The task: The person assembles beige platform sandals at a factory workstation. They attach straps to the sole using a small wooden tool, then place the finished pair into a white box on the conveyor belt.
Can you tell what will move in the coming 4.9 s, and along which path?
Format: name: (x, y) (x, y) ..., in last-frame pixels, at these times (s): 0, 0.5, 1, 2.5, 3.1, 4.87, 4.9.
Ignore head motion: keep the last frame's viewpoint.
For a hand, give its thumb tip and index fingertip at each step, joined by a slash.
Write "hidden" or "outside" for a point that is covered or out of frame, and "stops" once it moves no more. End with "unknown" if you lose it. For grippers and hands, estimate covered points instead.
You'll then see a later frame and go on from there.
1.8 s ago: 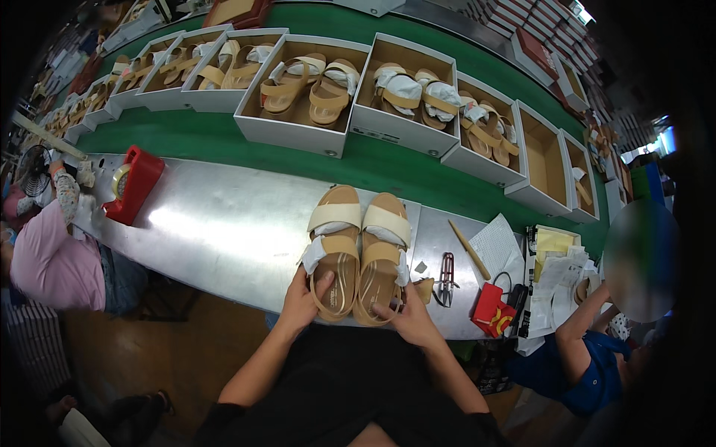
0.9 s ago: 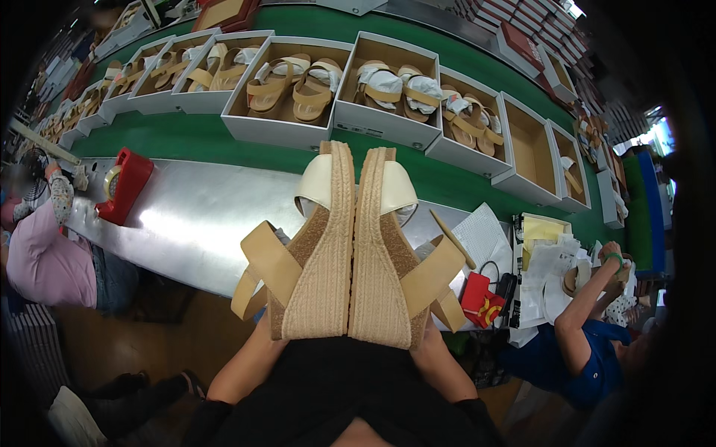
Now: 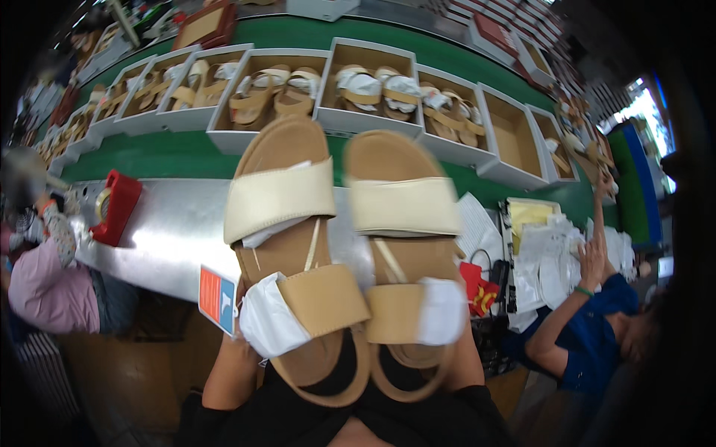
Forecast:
beige wedge sandal with hang tag: (291, 257) (294, 252) (290, 224) (305, 258) (274, 252) (277, 266) (276, 266)
beige wedge sandal: (405, 263) (383, 270) (373, 230) (360, 253) (362, 248) (327, 223) (327, 223)
left hand: (253, 269)/(270, 236) (275, 267)/(267, 227) (278, 269)/(260, 225) (280, 258)/(302, 250) (275, 270)/(250, 218) (302, 331)/(245, 272) (300, 328)/(242, 271)
right hand: (435, 249)/(407, 227) (406, 269)/(407, 231) (394, 273)/(409, 223) (385, 257)/(357, 259) (375, 262)/(402, 219) (395, 270)/(402, 249) (393, 269)/(399, 248)

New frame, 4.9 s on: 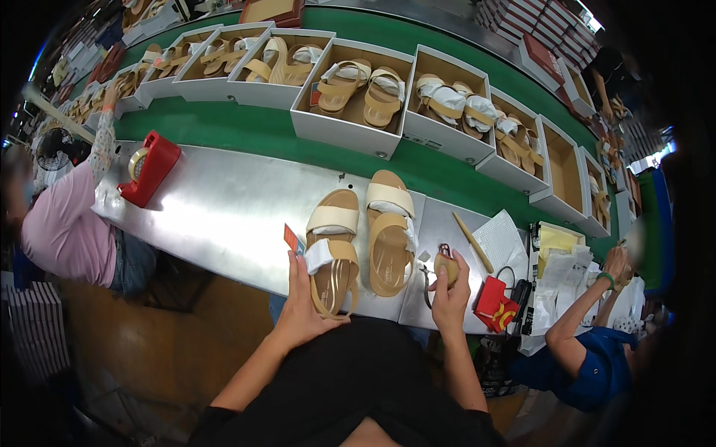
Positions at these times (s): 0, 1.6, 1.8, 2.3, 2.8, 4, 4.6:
beige wedge sandal with hang tag: (332, 253) (335, 263) (337, 268) (337, 265) (342, 276) (339, 273) (333, 268)
tan rubber cleaning pad: (446, 268) (399, 256) (398, 262) (402, 274) (395, 259) (415, 292) (391, 265)
left hand: (345, 317)/(298, 253) (362, 297)/(347, 247) (362, 299)/(349, 249) (362, 302)/(351, 251) (367, 324)/(366, 281) (362, 318)/(357, 269) (360, 318)/(359, 269)
right hand: (443, 269)/(449, 251) (371, 270)/(372, 257) (374, 279)/(375, 268) (373, 291)/(376, 279) (383, 287)/(381, 273) (389, 314)/(393, 304) (374, 291)/(378, 282)

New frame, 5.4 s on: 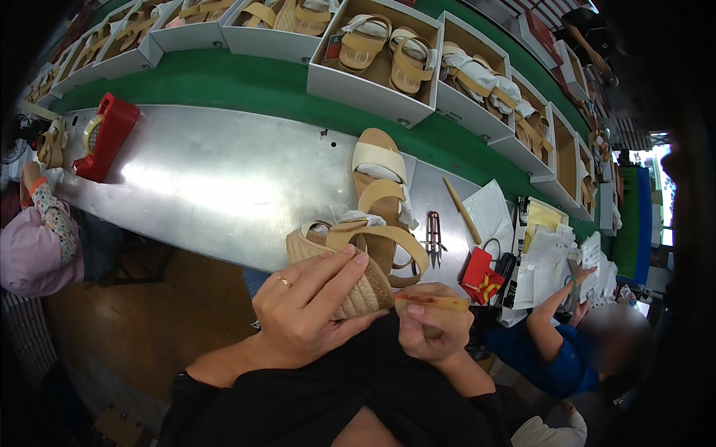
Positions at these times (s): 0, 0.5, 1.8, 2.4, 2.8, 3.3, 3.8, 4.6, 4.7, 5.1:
beige wedge sandal with hang tag: (345, 264) (327, 249) (316, 204) (320, 200) (294, 203) (236, 219) (294, 262) (321, 273) (329, 282) (329, 277)
tan rubber cleaning pad: (434, 303) (481, 233) (458, 245) stops
pointed wooden stick: (463, 211) (463, 211) (463, 211) (463, 211) (463, 211) (463, 211) (458, 196) (375, 185) (375, 179) (419, 180)
red thread snips: (434, 238) (434, 238) (439, 233) (433, 229) (431, 228) (439, 229) (431, 220) stops
left hand: (373, 306)/(364, 256) (346, 277)/(314, 225) (329, 165)/(334, 124) (337, 185)/(326, 130) (298, 178)/(299, 135) (173, 160)/(209, 125) (320, 264)/(336, 215) (353, 285)/(360, 245) (356, 291)/(363, 250) (361, 301)/(370, 258)
right hand: (390, 306)/(403, 299) (459, 231)/(491, 206) (431, 248)/(442, 235) (424, 240)/(431, 236) (422, 239)/(429, 234) (434, 242)/(440, 240) (458, 216)/(463, 201) (407, 201)/(407, 252) (399, 197)/(405, 255) (354, 189)/(372, 231)

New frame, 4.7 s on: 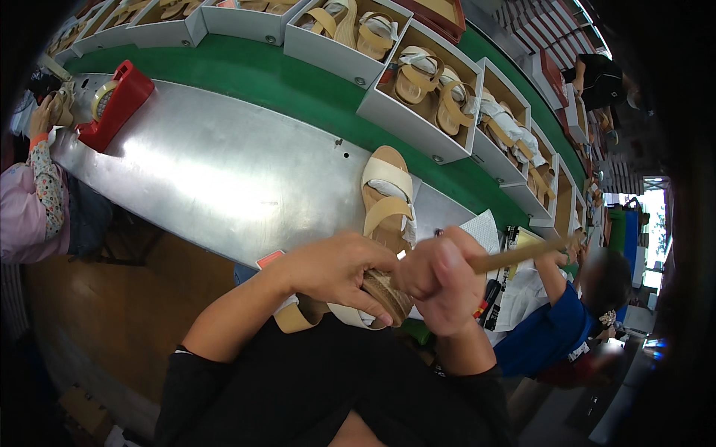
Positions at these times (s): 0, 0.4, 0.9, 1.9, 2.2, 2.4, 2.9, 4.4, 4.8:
beige wedge sandal with hang tag: (347, 299) (347, 294) (341, 293) (334, 201) (481, 194) (551, 195) (560, 196) stops
beige wedge sandal: (388, 201) (388, 201) (388, 201) (399, 201) (530, 221) (580, 218) (582, 212) (582, 212) hidden
pointed wooden stick: (498, 259) (510, 253) (505, 233) (436, 258) stops
white shoebox: (537, 184) (537, 184) (537, 184) (537, 184) (537, 184) (537, 184) (537, 184) (537, 184) (540, 168)
white shoebox with sandals: (251, 17) (251, 17) (251, 17) (251, 17) (251, 17) (251, 17) (251, 17) (251, 17) outside
left hand: (382, 313)/(390, 276) (386, 323)/(394, 283) (366, 310)/(381, 266) (293, 160)/(311, 161) (329, 200)/(327, 179) (330, 206)/(328, 183) (317, 208)/(316, 186) (267, 180)/(264, 152) (293, 49)/(298, 26)
right hand: (471, 253)/(458, 296) (418, 231)/(422, 268) (481, 210)/(463, 227) (395, 235)/(397, 234) (534, 240)/(532, 232) (573, 227)/(575, 226) (546, 174)/(548, 179) (459, 183)/(474, 177) (511, 162)/(524, 168)

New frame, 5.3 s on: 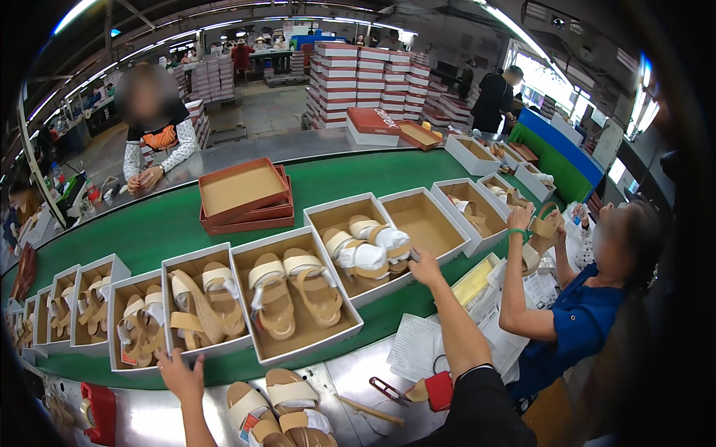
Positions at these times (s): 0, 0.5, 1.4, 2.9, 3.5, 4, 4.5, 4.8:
beige wedge sandal with hang tag: (253, 418) (253, 418) (319, 391) (323, 419) (329, 420) (304, 416) (315, 400) (312, 400)
beige wedge sandal: (299, 410) (299, 410) (299, 410) (380, 373) (381, 384) (367, 368) (347, 357) (342, 364)
white shoebox: (423, 228) (413, 223) (366, 265) stops
white shoebox with paper-wrapped sandals: (360, 248) (350, 250) (295, 280) stops
white shoebox with sandals: (293, 296) (279, 297) (222, 316) stops
white shoebox with sandals: (205, 303) (192, 299) (157, 313) stops
white shoebox with sandals: (139, 324) (132, 319) (115, 327) stops
left hand: (197, 359)/(180, 354) (179, 352)/(162, 347) (323, 423)/(312, 413) outside/(318, 421) (317, 433)/(293, 407) (307, 423)/(267, 409) (305, 413)/(313, 392) (305, 415)/(313, 396)
right hand: (411, 261)/(413, 246) (386, 257)/(384, 244) (346, 303)/(344, 281) (398, 383)/(373, 383) (402, 380)/(388, 357) (398, 372)/(399, 342) (371, 374)/(350, 373) (364, 381)/(345, 384)

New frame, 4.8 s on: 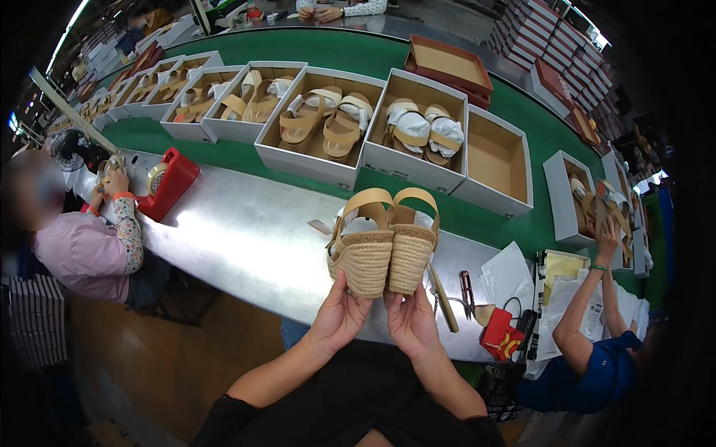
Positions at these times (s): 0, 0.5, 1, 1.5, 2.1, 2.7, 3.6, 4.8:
beige wedge sandal with hang tag: (362, 246) (359, 262) (336, 279) (328, 274) (222, 289) stops
beige wedge sandal: (412, 242) (416, 267) (422, 276) (415, 266) (399, 269) (391, 271) (347, 257) (358, 279)
pointed wooden stick: (443, 298) (443, 298) hidden hidden hidden hidden (426, 297) (441, 295)
left hand: (336, 270)/(359, 257) (329, 283)/(355, 264) (333, 285)/(322, 237) (337, 280)/(328, 235) (336, 272)/(322, 235) (397, 288)/(385, 226) (354, 259)/(342, 207) (359, 262)/(348, 208)
right hand: (420, 277)/(399, 266) (425, 291)/(401, 274) (419, 295)/(449, 251) (410, 292)/(438, 251) (400, 270)/(381, 267) (447, 291)/(454, 278) (443, 297)/(448, 286) (471, 312)/(479, 304)

